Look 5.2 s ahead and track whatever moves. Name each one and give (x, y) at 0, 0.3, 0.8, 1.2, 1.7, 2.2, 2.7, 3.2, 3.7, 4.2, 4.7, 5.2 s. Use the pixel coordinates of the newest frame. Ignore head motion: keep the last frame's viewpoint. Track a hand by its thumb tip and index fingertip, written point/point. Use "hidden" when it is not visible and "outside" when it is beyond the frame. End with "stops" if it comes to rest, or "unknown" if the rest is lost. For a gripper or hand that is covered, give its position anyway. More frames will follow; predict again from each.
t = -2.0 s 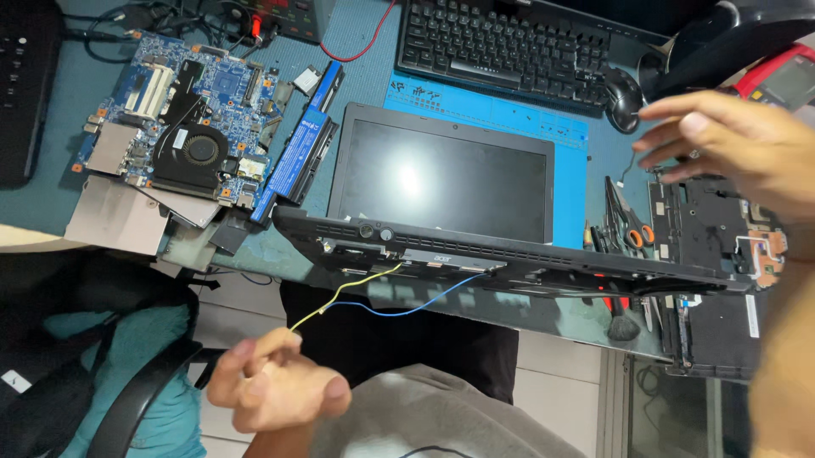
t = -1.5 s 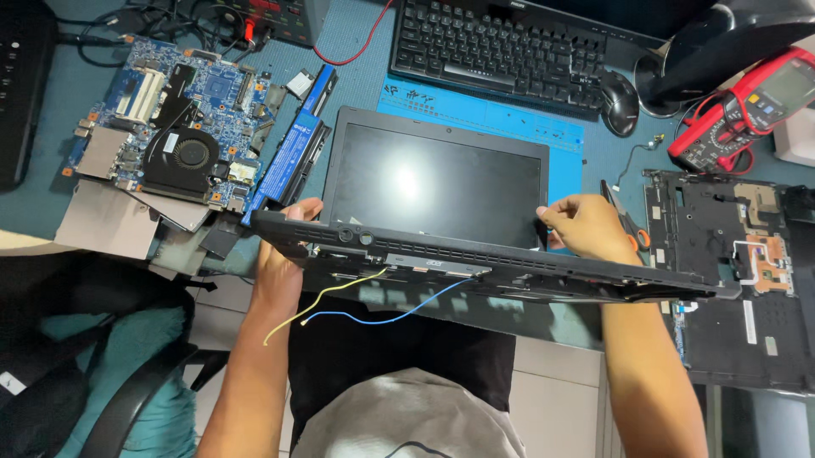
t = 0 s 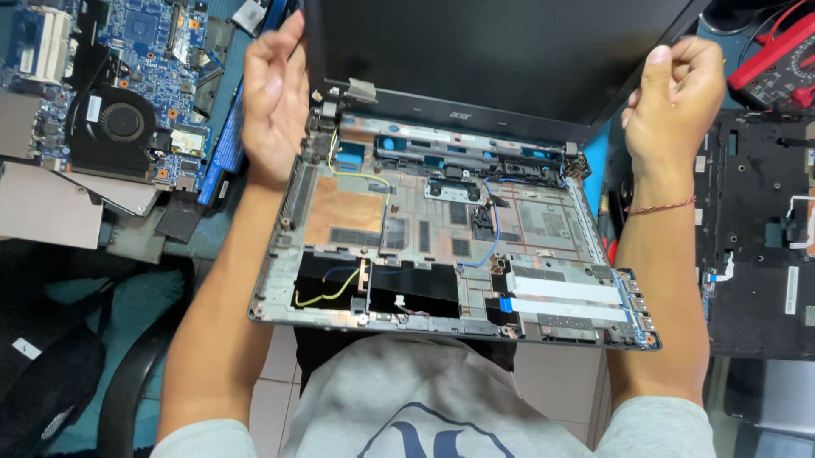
thin blue antenna wire: (497, 233) (497, 233) (497, 233) (484, 197) (488, 206) (459, 272) (455, 278) (453, 279) (451, 279) (449, 276) (483, 203) (482, 202)
left hand: (284, 90)/(290, 51) (308, 62)/(313, 11) (319, 64)/(310, 37) (322, 62)/(316, 38) (325, 67)/(315, 41) stops
right hand: (666, 54)/(669, 65) (678, 55)/(681, 68) (677, 76)/(690, 81) (458, 261)/(453, 248) (448, 270)/(471, 278) (453, 276)/(461, 273) (446, 280)/(455, 278) (447, 285)/(456, 283) (440, 286)/(457, 284) (437, 279)/(439, 274) (438, 280)/(441, 279) (444, 271)/(448, 272)

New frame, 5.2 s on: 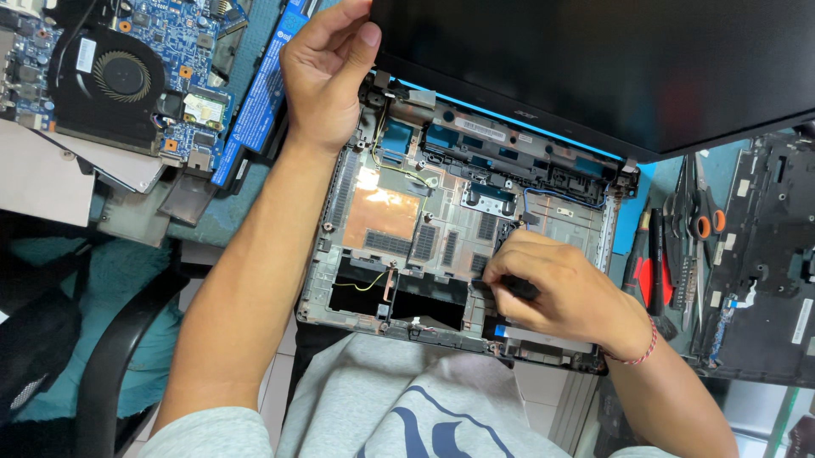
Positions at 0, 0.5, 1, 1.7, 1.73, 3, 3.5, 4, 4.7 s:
thin blue antenna wire: (525, 211) (526, 213) (525, 213) (506, 287) (506, 287) (513, 274) (536, 242) (535, 243) (527, 222)
right hand: (491, 293)/(494, 293) (487, 297)/(490, 301) (483, 303)/(485, 300) (539, 290)/(501, 293) (541, 289)/(504, 296) (526, 257)/(557, 268) (486, 294)/(492, 299) (491, 294)/(495, 303) (502, 282)/(498, 277)

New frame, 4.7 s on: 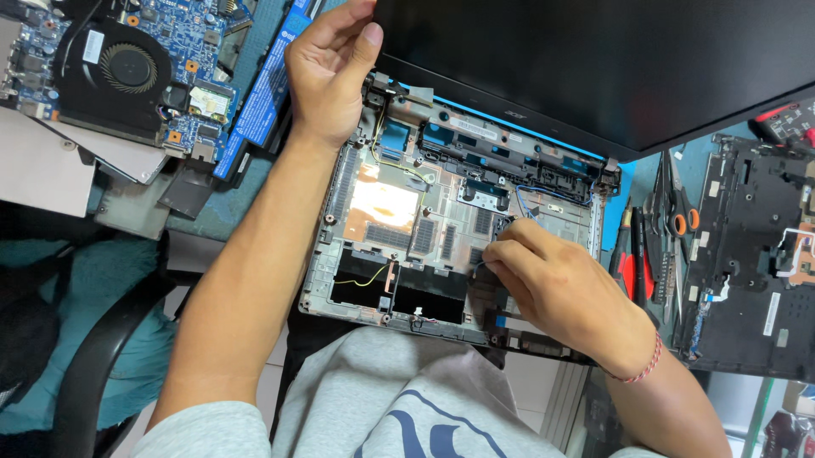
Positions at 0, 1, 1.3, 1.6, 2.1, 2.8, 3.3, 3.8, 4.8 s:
thin blue antenna wire: (522, 212) (530, 236) (530, 233) (530, 233) (529, 232) (533, 236) (532, 239) (530, 243) (526, 250)
right hand: (499, 269)/(495, 265) (458, 276)/(464, 272) (460, 281)/(464, 280) (458, 284)/(459, 284) (458, 279)/(461, 282) (450, 277)/(449, 280) (449, 270)/(461, 287) (455, 275)/(453, 286) (446, 276)/(455, 289)

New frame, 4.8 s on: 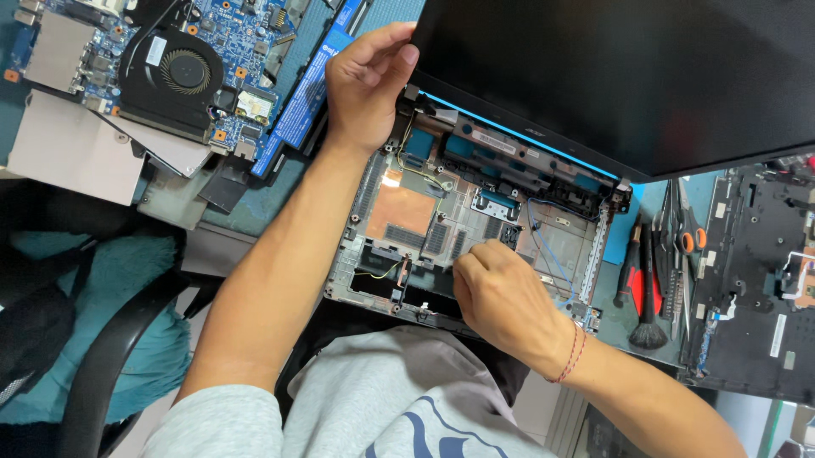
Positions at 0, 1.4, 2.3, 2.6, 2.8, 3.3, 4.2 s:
thin blue antenna wire: (541, 256) (525, 239) (550, 263) (544, 258) (539, 237) (532, 222) (539, 237)
right hand: (463, 278)/(472, 291) (437, 291)/(469, 306) (536, 336)/(522, 339) (501, 376)/(464, 364) (520, 345)/(486, 335) (496, 279)/(494, 274) (488, 283)/(505, 296)

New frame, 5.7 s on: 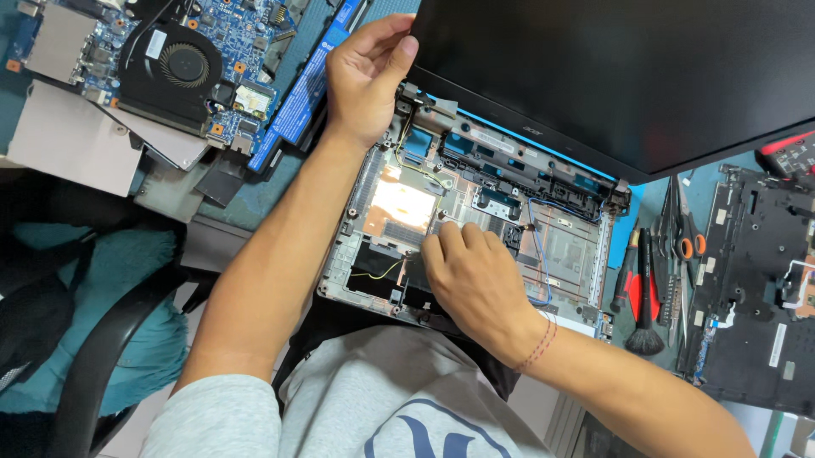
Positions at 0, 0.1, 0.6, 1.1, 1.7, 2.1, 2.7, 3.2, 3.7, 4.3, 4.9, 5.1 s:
thin blue antenna wire: (544, 272) (543, 272) (534, 239) (543, 276) (551, 273) (550, 279) (548, 279) (556, 278) (551, 280) (549, 280) (544, 280) (543, 278)
right hand: (454, 257)/(447, 272) (445, 252)/(442, 268) (434, 291)/(460, 282) (439, 338)/(433, 308) (433, 278)/(430, 295) (433, 280)/(454, 280) (425, 276)/(420, 281) (441, 279)/(435, 283) (445, 286)/(449, 301) (442, 283)/(424, 278) (437, 282)/(439, 277) (429, 277)/(430, 277)

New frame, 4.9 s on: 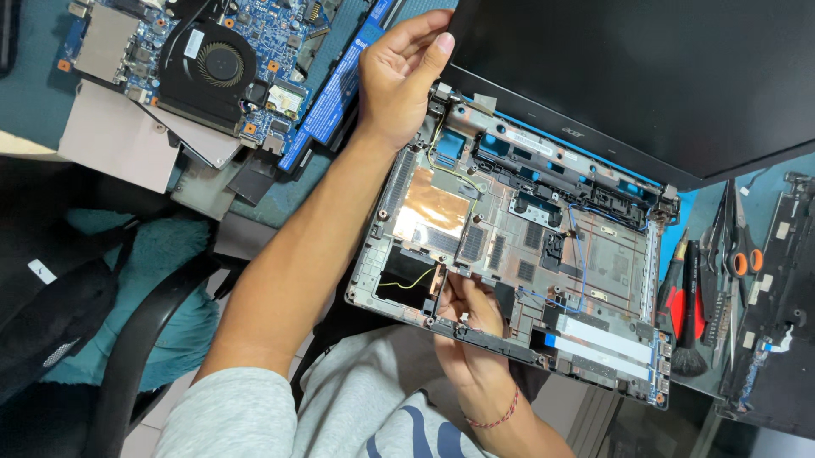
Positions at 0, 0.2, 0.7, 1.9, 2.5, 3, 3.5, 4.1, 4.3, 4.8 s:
thin blue antenna wire: (582, 291) (582, 291) (581, 289) (564, 281) stops
right hand: (467, 287)/(470, 282) (459, 283)/(461, 283) (467, 286)/(458, 283) (451, 276)/(445, 277) (455, 298)/(430, 285) (453, 308)/(443, 302) (457, 303)/(454, 316) (472, 298)/(465, 315) (496, 298)/(486, 317) (494, 299)/(490, 297)

